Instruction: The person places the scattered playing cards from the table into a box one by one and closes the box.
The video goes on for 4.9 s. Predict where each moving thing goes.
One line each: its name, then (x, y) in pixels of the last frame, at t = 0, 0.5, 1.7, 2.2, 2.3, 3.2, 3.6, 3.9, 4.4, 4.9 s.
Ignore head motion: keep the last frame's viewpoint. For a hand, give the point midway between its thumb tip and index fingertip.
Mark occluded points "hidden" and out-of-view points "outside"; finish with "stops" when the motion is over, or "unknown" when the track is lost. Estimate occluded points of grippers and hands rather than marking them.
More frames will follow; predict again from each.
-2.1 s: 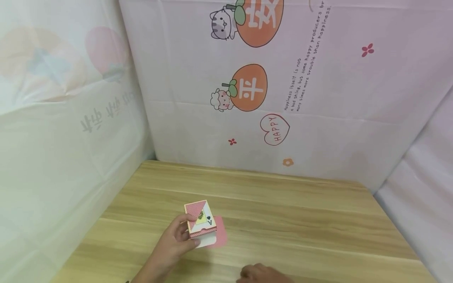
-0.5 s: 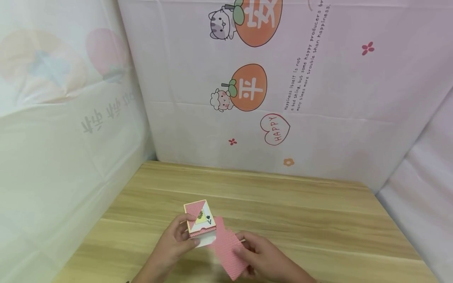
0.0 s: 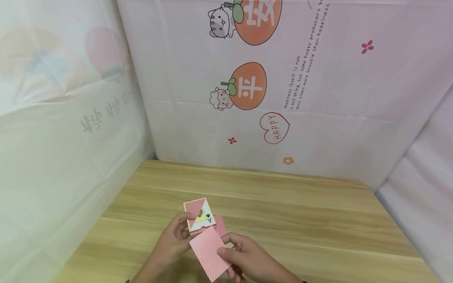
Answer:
playing card box: (200, 215) (198, 214) (192, 213) stops
red-backed playing card: (211, 254) (206, 239) hidden hidden hidden hidden hidden hidden hidden hidden
red-backed playing card: (219, 226) (219, 226) (219, 226) (211, 230) (211, 231) (239, 266) (266, 256) (271, 254) (269, 241) (224, 228)
left hand: (202, 228) (202, 227) (195, 224) stops
right hand: (221, 252) (218, 243) (218, 229) (215, 226) (209, 230) (249, 268) (280, 262) (276, 256) (273, 233) (234, 229)

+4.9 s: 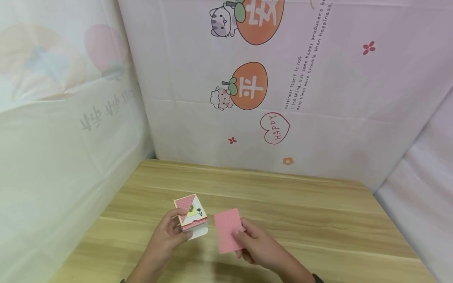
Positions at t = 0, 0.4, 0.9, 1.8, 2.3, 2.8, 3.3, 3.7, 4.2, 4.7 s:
playing card box: (190, 212) (191, 212) (193, 212) (201, 218) (199, 217) stops
red-backed playing card: (229, 230) (210, 242) (200, 236) hidden hidden hidden hidden hidden hidden hidden
red-backed playing card: (271, 251) (271, 251) (271, 251) (271, 251) (271, 251) (272, 251) (260, 256) (252, 273) (253, 276) (245, 247)
left hand: (195, 223) (195, 224) (196, 224) (202, 231) (201, 229) stops
right hand: (235, 230) (216, 246) (207, 240) (222, 227) (263, 232) (281, 251) (264, 259) (255, 278) (253, 280) (248, 244)

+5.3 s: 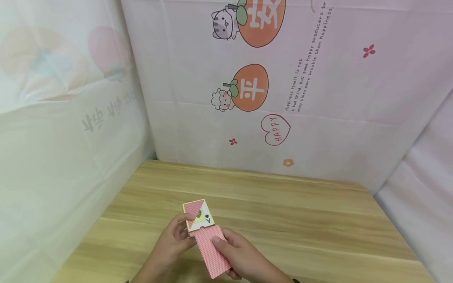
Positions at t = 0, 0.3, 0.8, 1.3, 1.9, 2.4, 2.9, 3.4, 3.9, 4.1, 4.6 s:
playing card box: (199, 216) (199, 216) (198, 215) (193, 213) (189, 211) (200, 217) (209, 219) (229, 241) (228, 240) (229, 241) (227, 237)
red-backed playing card: (213, 252) (209, 250) (206, 249) (200, 240) (201, 233) hidden hidden hidden hidden hidden hidden
left hand: (201, 229) (201, 229) (199, 229) (194, 227) (193, 224) (202, 230) (212, 237) (214, 233) (224, 237) (225, 236) (224, 233)
right hand: (216, 240) (210, 238) (211, 242) (218, 237) (217, 239) (216, 226) (218, 225) (232, 226) (233, 221) (235, 218) (235, 216)

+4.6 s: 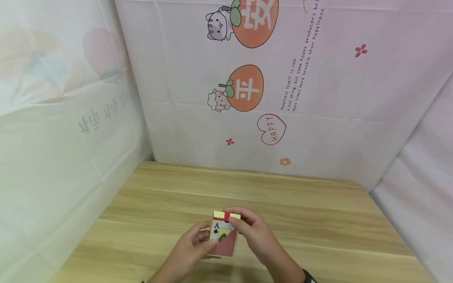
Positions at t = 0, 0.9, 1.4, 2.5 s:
playing card box: (224, 236) (221, 245) (221, 248) (233, 266)
left hand: (221, 232) (220, 233) (220, 236) (232, 263)
right hand: (231, 215) (224, 228) (224, 232) (238, 267)

